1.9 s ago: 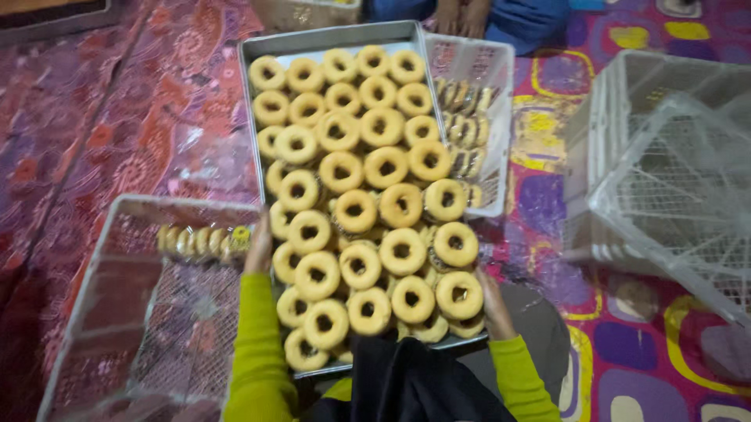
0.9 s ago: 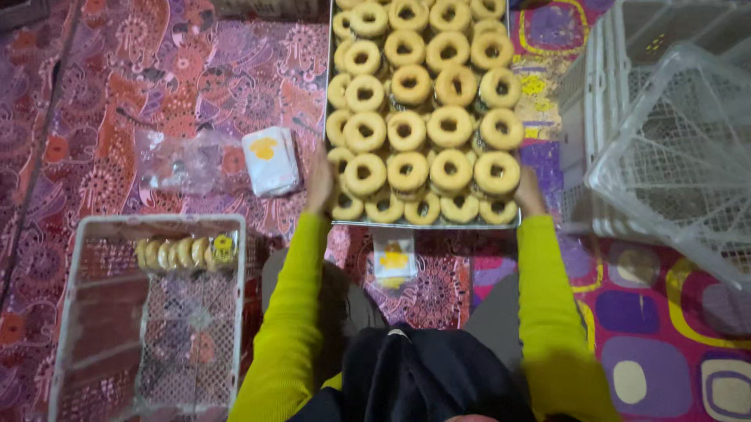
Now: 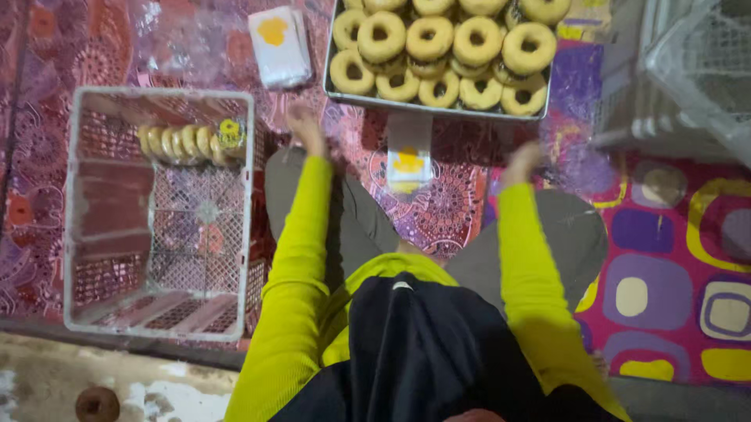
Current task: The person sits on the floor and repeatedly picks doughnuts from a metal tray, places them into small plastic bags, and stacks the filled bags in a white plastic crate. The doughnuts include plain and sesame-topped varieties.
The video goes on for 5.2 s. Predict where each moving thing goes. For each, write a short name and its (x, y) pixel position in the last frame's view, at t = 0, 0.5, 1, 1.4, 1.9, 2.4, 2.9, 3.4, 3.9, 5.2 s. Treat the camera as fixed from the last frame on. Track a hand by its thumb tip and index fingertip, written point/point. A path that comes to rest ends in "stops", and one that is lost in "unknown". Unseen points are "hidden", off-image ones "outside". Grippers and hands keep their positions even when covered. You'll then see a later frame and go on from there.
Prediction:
sprinkled doughnut with golden base: (381, 36) (381, 36) (381, 36) (381, 36) (381, 36) (398, 59) (419, 207) (429, 185) (454, 242) (401, 213)
clear bag with yellow logo: hidden hidden hidden hidden (415, 184) (364, 153) (409, 171) (432, 193) (450, 237) (401, 213)
left hand: (305, 99)/(301, 96) (391, 152)/(383, 141) (406, 173)/(396, 162) (411, 197)/(398, 169) (393, 186)/(373, 163) (339, 130)/(367, 131) (383, 141)/(408, 140) (434, 188)/(436, 179) (443, 233)/(449, 226) (374, 244)/(365, 221)
right hand: (520, 134)/(515, 135) (469, 157)/(466, 156) (436, 175)/(446, 178) (429, 176)/(435, 173) (406, 197)/(406, 183) (422, 70)/(426, 63) (451, 217)/(425, 205) (452, 215)/(474, 190) (457, 237)/(463, 229) (417, 222)/(421, 216)

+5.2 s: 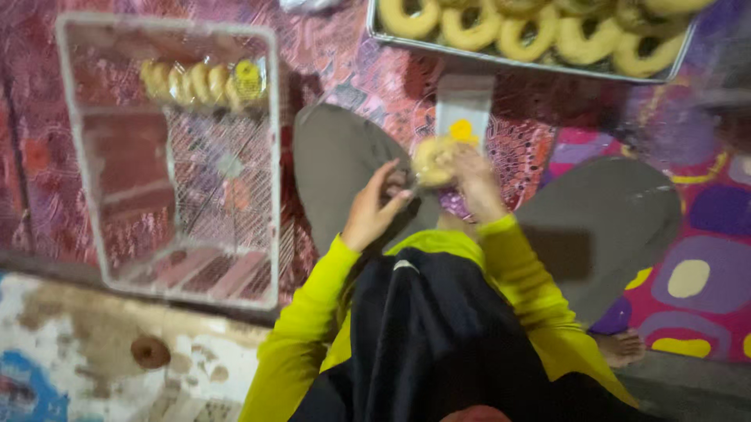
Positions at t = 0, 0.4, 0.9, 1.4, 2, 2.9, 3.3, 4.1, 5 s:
sprinkled doughnut with golden base: (437, 161) (542, 116) (542, 116) (542, 116) (542, 116) (542, 116) (542, 116) hidden hidden
sprinkled doughnut with golden base: outside outside outside (669, 84) (538, 144) (518, 283) (381, 173) (562, 121) (562, 121)
clear bag with yellow logo: (437, 161) (542, 116) (542, 116) (542, 116) (542, 116) (542, 116) (542, 116) hidden hidden
clear bag with yellow logo: hidden (456, 136) (473, 119) (502, 118) (564, 171) (527, 297) (383, 180) (561, 121) (561, 121)
clear bag with yellow logo: hidden hidden hidden hidden hidden hidden hidden (450, 135) (460, 106)
left hand: (402, 193)/(391, 164) (436, 145)/(438, 100) (417, 111)/(434, 113) (443, 79)/(483, 79) (519, 139)/(527, 132) (481, 240)/(510, 221) (353, 194)/(356, 192) (445, 142)/(440, 92) (425, 80)/(454, 78)
right hand: (451, 161)/(457, 153) (461, 120)/(461, 117) (457, 172)/(451, 136) (716, 69)/(714, 38) (540, 174)/(591, 130) (465, 257)/(457, 239) (404, 187)/(407, 182) (464, 111)/(467, 116) (627, 11)/outside

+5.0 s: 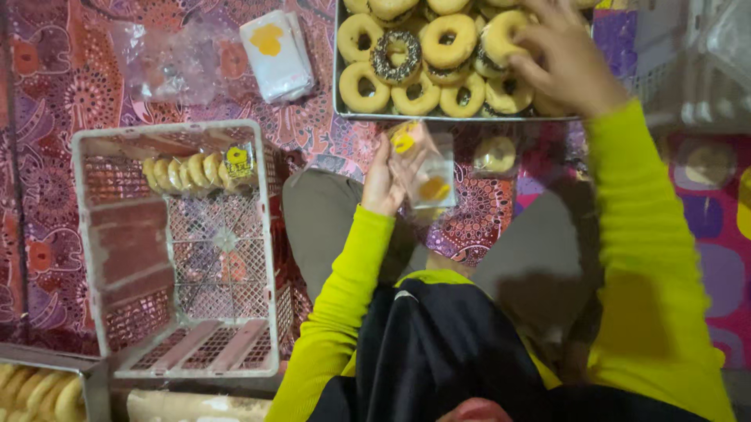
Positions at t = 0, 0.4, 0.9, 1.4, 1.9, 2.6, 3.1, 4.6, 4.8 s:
sprinkled doughnut with golden base: (495, 155) (495, 155) (495, 155) (495, 155) (495, 155) (400, 196) (331, 227) (255, 214) (255, 214)
sprinkled doughnut with golden base: (507, 38) (450, 206) (446, 193) (477, 269) (436, 280) (480, 160) (339, 236) (241, 217) (241, 217)
clear bag with yellow logo: (495, 155) (495, 155) (495, 155) (495, 155) (495, 155) (399, 197) (329, 227) (255, 214) (255, 214)
clear bag with yellow logo: (412, 156) (440, 181) (444, 191) (472, 261) (435, 275) (480, 159) (337, 237) (241, 217) (241, 217)
clear bag with yellow logo: hidden hidden hidden hidden hidden hidden hidden (414, 173) (365, 174)
left hand: (379, 138)/(404, 134) (431, 164)/(438, 149) (438, 183)/(446, 172) (455, 246)/(459, 240) (423, 231)/(441, 225) (454, 166)/(443, 158) (356, 248)/(322, 215) (405, 183)/(366, 161) (353, 165)/(369, 157)
right hand: (511, 69)/(520, 51) (472, 202)/(454, 186) (457, 213)/(472, 179) (479, 240)/(479, 224) (433, 252)/(429, 243) (483, 163)/(498, 152) (422, 250)/(417, 216) (422, 193)/(420, 169) (414, 164)/(410, 151)

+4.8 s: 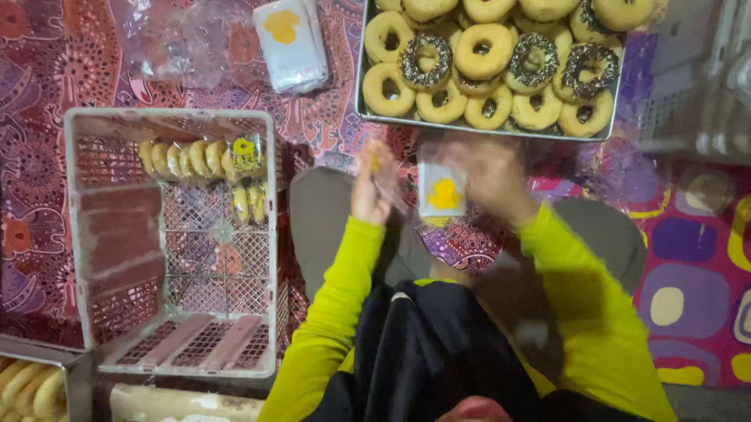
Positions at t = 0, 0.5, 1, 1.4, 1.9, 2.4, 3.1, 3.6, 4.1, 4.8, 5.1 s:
sprinkled doughnut with golden base: (482, 50) (476, 196) (475, 185) (493, 272) (476, 315) (361, 253) (506, 165) stops
chocolate sprinkled doughnut: (588, 71) (588, 71) (588, 71) (588, 71) (588, 71) (588, 71) (588, 71) (588, 71) (521, 201) (504, 259) (484, 317)
clear bag with yellow logo: (385, 173) (422, 157) (477, 191) (495, 267) (476, 316) (362, 254) (506, 165) stops
clear bag with yellow logo: hidden hidden hidden hidden hidden hidden (445, 183) (424, 178) (506, 186) (507, 252) (497, 307)
left hand: (364, 156)/(381, 148) (395, 125)/(417, 117) (471, 178)/(470, 157) (472, 214)/(485, 207) (450, 267)/(483, 253) (344, 261)/(338, 254) (423, 186)/(420, 155) (388, 156)/(418, 149) (455, 158)/(470, 143) (475, 206)/(487, 199) (470, 287)/(476, 274)
right hand: (435, 165)/(431, 150) (506, 186)/(480, 157) (488, 213)/(519, 170) (495, 229)/(495, 213) (450, 276)/(447, 268) (377, 246)/(383, 241) (423, 165)/(429, 165) (514, 137)/(601, 76) (504, 218)/(605, 167) (524, 217)/(516, 191) (511, 266)/(511, 250)

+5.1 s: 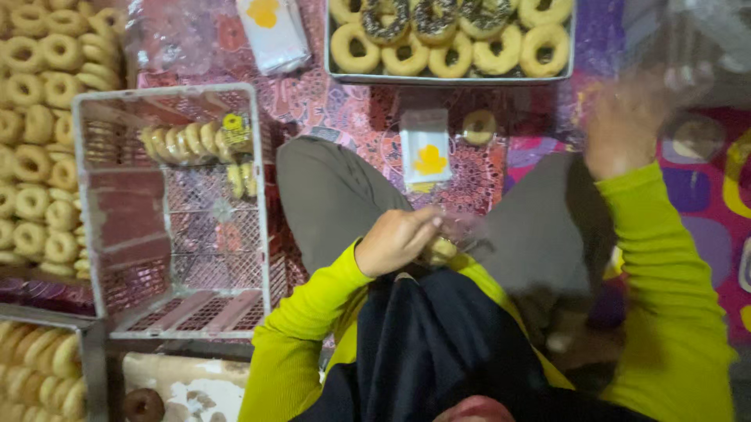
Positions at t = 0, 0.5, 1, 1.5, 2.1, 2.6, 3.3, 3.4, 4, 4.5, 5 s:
chocolate sprinkled doughnut: (440, 249) (400, 218) (363, 190) (417, 154) (477, 129) stops
chocolate sprinkled doughnut: (485, 14) (485, 14) (485, 14) (485, 14) (485, 14) (495, 11) (423, 162) (431, 147) (448, 197) (383, 202) (342, 205)
clear bag with yellow logo: (449, 237) (437, 239) (360, 188) (416, 153) (477, 129) stops
clear bag with yellow logo: hidden hidden hidden hidden (426, 174) (387, 132) (422, 154) (424, 145) (449, 192) (450, 240) (342, 209)
left hand: (439, 236)/(446, 227) (443, 253)/(450, 243) (344, 202)/(344, 198) (386, 214)/(372, 184) (407, 167)/(397, 138) (362, 127)/(383, 117) (423, 148)/(438, 133) (423, 152)/(433, 132) (428, 177)/(444, 169) (447, 240)/(469, 229) (330, 225)/(325, 218)
right hand: (472, 209)/(468, 191) (467, 219)/(457, 177) (391, 176)/(383, 176) (440, 162)/(446, 150) (415, 165)/(416, 162) (473, 42)/outside (442, 187)/(491, 127) (446, 175)/(469, 134) (461, 183)/(458, 164) (438, 260)/(430, 246) (363, 212)/(364, 209)

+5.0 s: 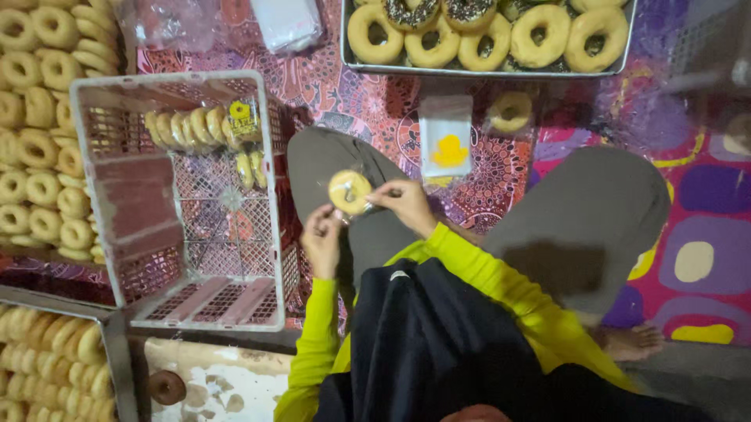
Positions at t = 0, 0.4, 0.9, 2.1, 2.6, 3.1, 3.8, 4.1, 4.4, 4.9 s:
sprinkled doughnut with golden base: hidden hidden (264, 197) (222, 170) stops
chocolate sprinkled doughnut: (510, 113) (399, 155) (264, 205) (209, 171) stops
chocolate sprinkled doughnut: (350, 191) (494, 95) (284, 213) (197, 173) stops
chocolate sprinkled doughnut: (468, 9) (468, 9) (468, 9) (468, 9) (468, 9) (468, 9) (437, 151) (434, 136) (455, 184) hidden
clear bag with yellow logo: hidden hidden (264, 197) (222, 170) stops
clear bag with yellow logo: (510, 113) (399, 155) (264, 205) (209, 171) stops
clear bag with yellow logo: (350, 193) (494, 96) (280, 214) (197, 173) stops
clear bag with yellow logo: hidden hidden hidden hidden (433, 148) (430, 129) (426, 134) (441, 127) (455, 165) (467, 227)
left hand: (338, 211)/(332, 203) (483, 106)/(474, 98) (281, 220)/(245, 199) (258, 173)/(233, 167) (418, 158)/(410, 114) (410, 144)/(376, 116) (392, 129)/(409, 114) (439, 132)/(440, 118) (455, 154)/(458, 136) (455, 258)/(456, 253)
right hand: (372, 196)/(373, 193) (509, 99)/(518, 94) (430, 196)/(417, 175) (506, 163)/(499, 156) (427, 135)/(424, 121) (428, 161)/(429, 150) (446, 181)/(525, 105) (450, 171)/(517, 115) (477, 152)/(472, 144) (470, 238)/(466, 220)

